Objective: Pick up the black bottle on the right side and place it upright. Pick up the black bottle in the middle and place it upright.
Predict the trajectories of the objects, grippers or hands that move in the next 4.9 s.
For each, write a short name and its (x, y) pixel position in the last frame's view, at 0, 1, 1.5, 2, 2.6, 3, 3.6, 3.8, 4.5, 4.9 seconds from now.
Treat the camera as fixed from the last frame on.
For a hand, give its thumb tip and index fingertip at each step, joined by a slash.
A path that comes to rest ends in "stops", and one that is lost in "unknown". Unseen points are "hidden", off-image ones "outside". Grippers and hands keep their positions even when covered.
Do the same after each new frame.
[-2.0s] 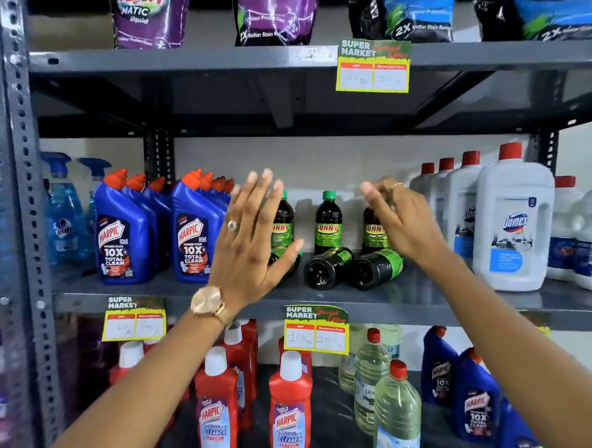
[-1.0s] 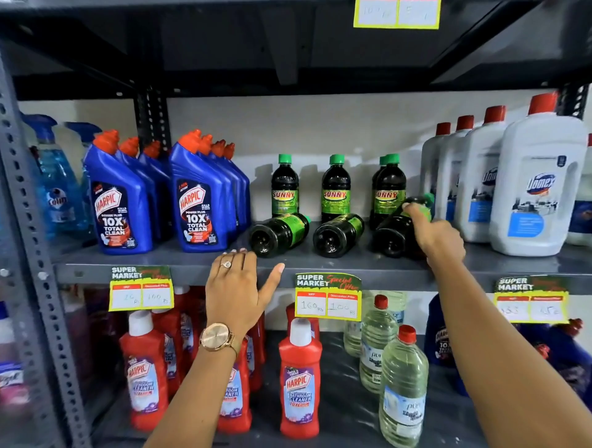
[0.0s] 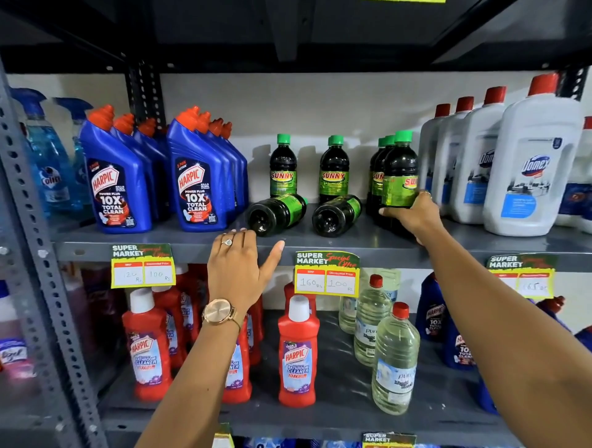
black Sunny bottle with green cap: (336, 215) (336, 215) (333, 217) (349, 179) (339, 182) stops
black Sunny bottle with green cap: (277, 213) (277, 213) (277, 213) (277, 213) (277, 213) (277, 213) (277, 213) (277, 213) (272, 215) (283, 180)
left hand: (279, 243)/(250, 247) (279, 245)/(249, 244) (263, 244)/(249, 241) (262, 245)/(249, 242) (262, 246)/(251, 243) (263, 245)/(251, 242) (262, 244)/(251, 242) (263, 244)/(251, 242) (260, 243)/(239, 242) (261, 238)/(241, 242)
right hand: (379, 209)/(405, 202) (386, 196)/(425, 194) (320, 192)/(341, 217) (330, 187)/(356, 198) (313, 203)/(350, 197) (317, 209)/(353, 192) (316, 204)/(364, 196) (332, 174)/(370, 179) (265, 189)/(281, 217) (270, 182)/(297, 188)

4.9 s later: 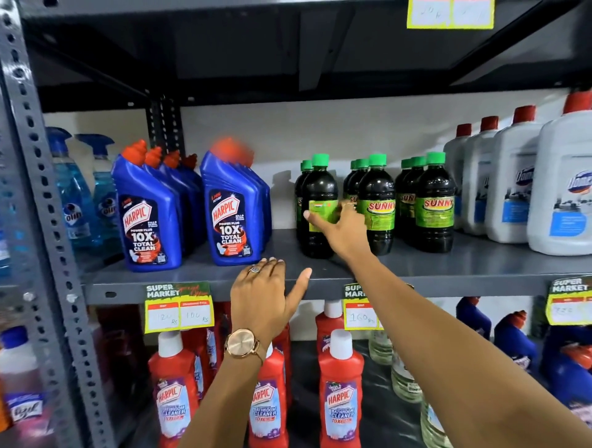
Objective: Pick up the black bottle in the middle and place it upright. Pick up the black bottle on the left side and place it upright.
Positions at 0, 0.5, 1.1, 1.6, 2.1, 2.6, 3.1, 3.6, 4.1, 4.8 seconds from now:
left hand: (304, 271)/(278, 275) (303, 269)/(284, 278) (302, 268)/(286, 281) (308, 243)/(290, 241) (327, 250)/(300, 227) (331, 249)/(301, 227) (331, 252)/(304, 227) (329, 251)/(299, 232) (381, 246)/(366, 254) (394, 261)/(393, 254)
right hand: (305, 210)/(330, 215) (296, 233)/(328, 220) (298, 241)/(326, 224) (322, 249)/(352, 248) (355, 245)/(374, 230) (357, 252)/(384, 225) (359, 251)/(383, 225) (358, 251)/(383, 226) (429, 242)/(477, 220) (423, 241)/(445, 224)

